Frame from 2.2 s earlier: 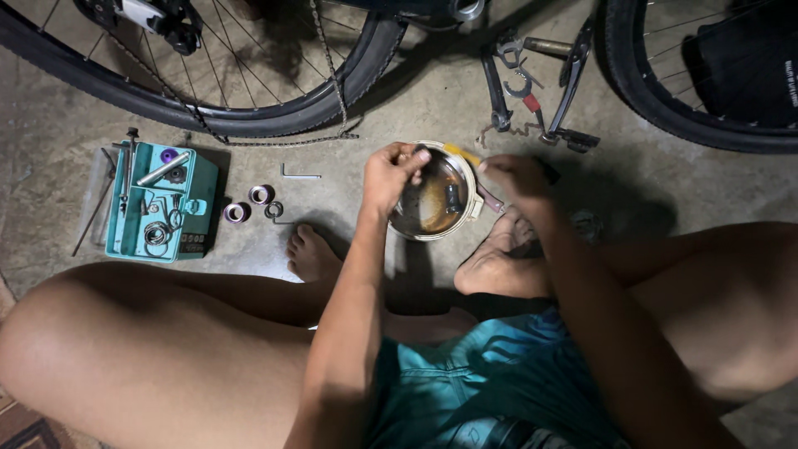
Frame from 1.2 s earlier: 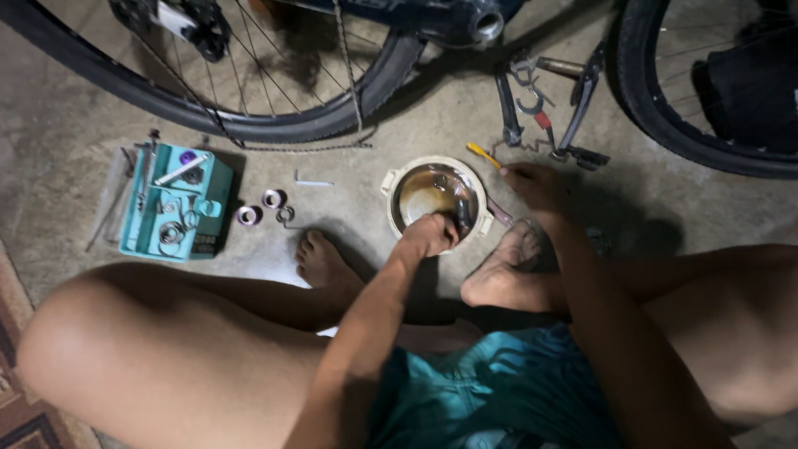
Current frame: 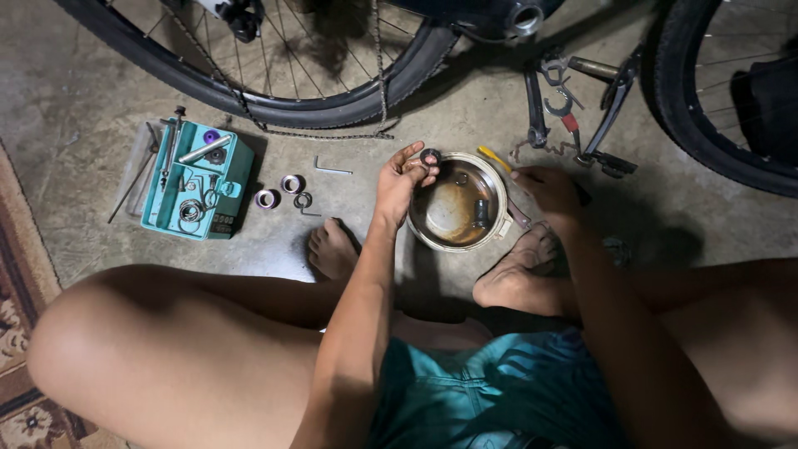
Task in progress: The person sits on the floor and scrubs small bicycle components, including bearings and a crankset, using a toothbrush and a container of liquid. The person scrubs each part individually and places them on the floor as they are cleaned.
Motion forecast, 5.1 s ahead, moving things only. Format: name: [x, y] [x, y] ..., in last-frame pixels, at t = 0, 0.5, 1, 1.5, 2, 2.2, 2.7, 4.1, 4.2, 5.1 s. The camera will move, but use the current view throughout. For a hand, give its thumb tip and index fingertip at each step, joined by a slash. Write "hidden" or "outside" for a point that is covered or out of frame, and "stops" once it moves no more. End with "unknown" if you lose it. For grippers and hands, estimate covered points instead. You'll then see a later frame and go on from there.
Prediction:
yellow and blue toothbrush: [505, 166] [490, 197] [474, 223] [484, 202] [483, 206] [487, 205] [468, 205] [478, 195] stops
small metal bearing ring: [429, 158] [326, 187] [327, 198] [318, 206] stops
small metal bearing ring: [460, 178] [460, 178] [460, 178] [460, 178] [460, 178] [454, 184] [438, 197] [439, 189] [438, 189] [443, 184]
left hand: [423, 170]/[421, 144] [339, 182]/[327, 174] [336, 199]/[320, 192] [458, 193]/[451, 182] [461, 190]/[452, 173] [457, 193]/[448, 180] [434, 201]/[439, 192] [427, 184]/[442, 181] [425, 184]/[440, 180] [431, 180]/[442, 179]
right hand: [514, 178]/[516, 175] [501, 203]/[499, 206] [484, 230]/[482, 222] [491, 221]/[491, 219] [490, 220]/[489, 210] [493, 212]/[491, 203] [481, 212]/[473, 205] [489, 202]/[487, 191] stops

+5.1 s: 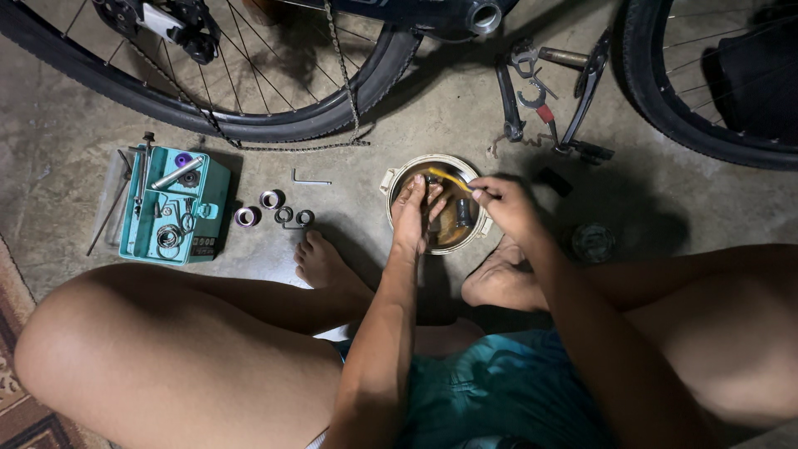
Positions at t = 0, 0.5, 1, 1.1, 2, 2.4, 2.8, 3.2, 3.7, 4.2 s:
yellow and blue toothbrush: [464, 185] [461, 185] [460, 184] [460, 185] [466, 175] [475, 166] stops
left hand: [417, 179]/[428, 177] [411, 176]/[420, 175] [411, 177]/[422, 176] [410, 176]/[422, 175] [425, 177]/[440, 174] [429, 168]/[440, 168] [450, 208]/[448, 200] [461, 242]/[465, 234] [452, 233]/[443, 224] [462, 238]/[449, 231]
right hand: [474, 195]/[469, 184] [470, 196]/[468, 183] [470, 194]/[469, 182] [471, 197]/[471, 185] [476, 185]/[478, 174] [485, 181]/[485, 172] stops

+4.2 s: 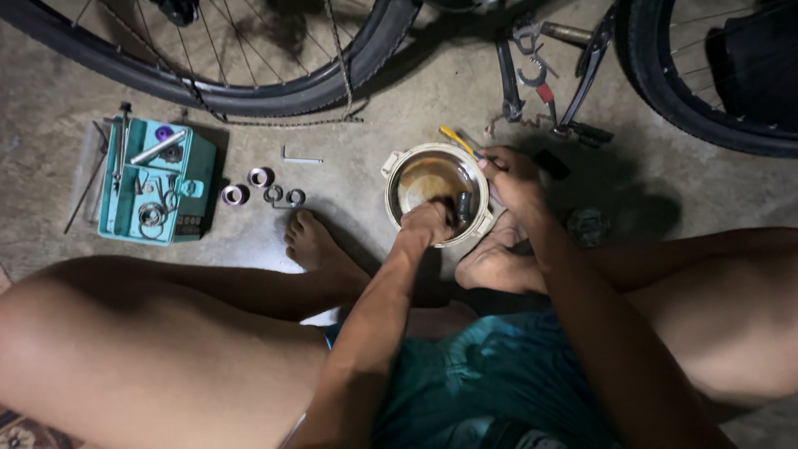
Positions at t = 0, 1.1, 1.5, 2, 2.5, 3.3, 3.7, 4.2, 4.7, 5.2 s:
yellow and blue toothbrush: [470, 150] [453, 168] [448, 167] [453, 165] [456, 194] [469, 203] [465, 200] [473, 197] [476, 196] [467, 189]
small metal bearing ring: hidden [318, 169] [298, 198] [292, 198] [285, 199] stops
black cylindrical sleeve: [463, 206] [463, 206] [463, 206] [463, 206] [463, 206] [463, 206] [463, 206] [460, 203] [440, 192] [420, 181]
left hand: [457, 229]/[444, 222] [309, 159]/[318, 168] [307, 197]/[284, 197] [304, 189]/[279, 185] [354, 121]/[341, 107] [440, 120]/[438, 104] [446, 136]/[443, 127] [466, 217]/[444, 205] [449, 189]/[439, 182] [409, 170]/[420, 161]
right hand: [483, 167]/[483, 158] [464, 174]/[462, 178] [460, 174]/[460, 182] [467, 174]/[464, 179] [465, 198]/[464, 198] [478, 213]/[475, 203] [481, 216]/[472, 200] [479, 213]/[478, 201] [482, 207]/[481, 202] [478, 195]/[476, 188]

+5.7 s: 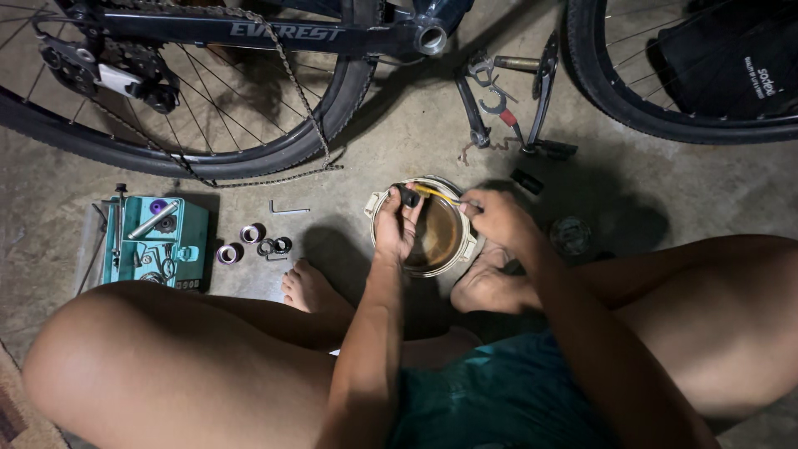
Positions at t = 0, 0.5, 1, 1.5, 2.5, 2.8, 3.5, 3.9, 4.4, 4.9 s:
yellow and blue toothbrush: [450, 200] [447, 197] [444, 201] [446, 202] [448, 188] [443, 200] [446, 200] [445, 205] [446, 192] [453, 178]
black cylindrical sleeve: [407, 196] [416, 201] [415, 210] [416, 203] [409, 205] [411, 205] [414, 203] [409, 202] [413, 193] [413, 189]
left hand: [392, 192]/[400, 189] [401, 189]/[414, 179] [410, 187]/[429, 189] [401, 179]/[428, 185] [400, 175]/[427, 185] [394, 177]/[430, 183] [400, 175]/[425, 182] [391, 177]/[417, 186] [399, 172]/[426, 186] [395, 167]/[424, 181]
right hand: [461, 206]/[462, 199] [464, 203]/[463, 195] [464, 200]/[459, 191] [463, 205]/[458, 194] [464, 195]/[464, 186] [458, 205]/[454, 193] [463, 205]/[458, 194] [460, 208]/[457, 200] [467, 198]/[463, 193] [467, 184]/[469, 175]

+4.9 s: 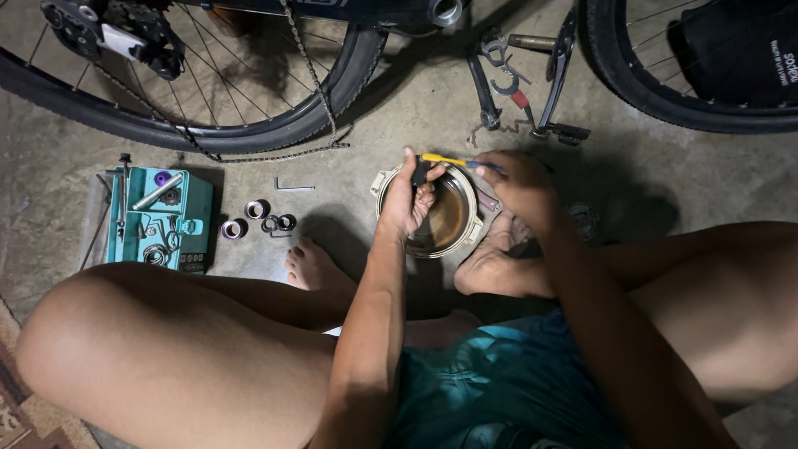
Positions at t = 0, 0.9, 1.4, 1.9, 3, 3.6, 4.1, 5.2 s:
yellow and blue toothbrush: [463, 163] [465, 167] [466, 165] [470, 162] [472, 161] [478, 158] [486, 143] [473, 180]
black cylindrical sleeve: [421, 173] [426, 176] [423, 174] [415, 156] [424, 167] [422, 162] [438, 157] [430, 175]
left hand: [404, 150]/[433, 166] [410, 159]/[433, 172] [413, 155]/[429, 167] [401, 143]/[426, 149] [411, 149]/[436, 163] [408, 143]/[441, 156] [429, 161]/[434, 145] [428, 174]/[426, 162]
right hand: [476, 170]/[479, 161] [480, 175]/[484, 164] [478, 174]/[484, 163] [483, 172]/[485, 160] [485, 171]/[487, 161] [489, 168]/[489, 157] [497, 152]/[496, 145] [486, 180]/[480, 173]

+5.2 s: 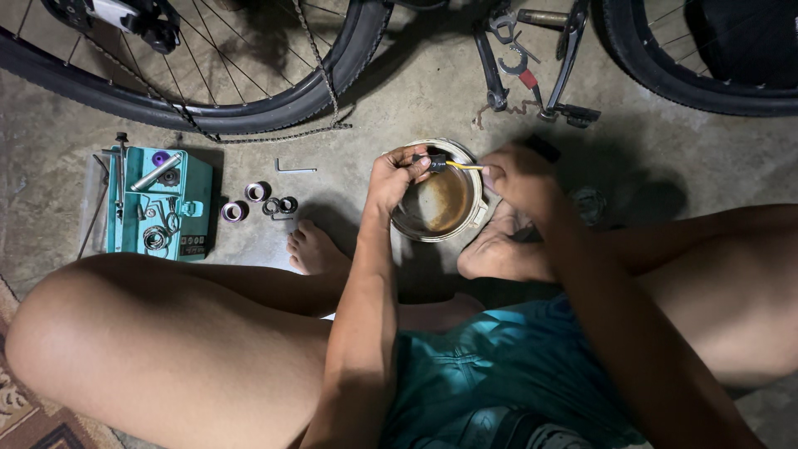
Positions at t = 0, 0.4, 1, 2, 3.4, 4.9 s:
yellow and blue toothbrush: [474, 167] [478, 170] [465, 160] [474, 180] [463, 170] [451, 179]
black cylindrical sleeve: [430, 162] [431, 157] [431, 156] [406, 157] [411, 174] [416, 169]
left hand: [427, 161]/[426, 150] [426, 160]/[424, 142] [424, 159]/[423, 143] [395, 148]/[398, 141] [431, 175]/[414, 171] [402, 169]/[417, 180]
right hand: [487, 167]/[481, 160] [473, 182]/[480, 172] [472, 163]/[482, 158] [487, 196]/[486, 181] [475, 179]/[472, 171] [468, 188]/[462, 177]

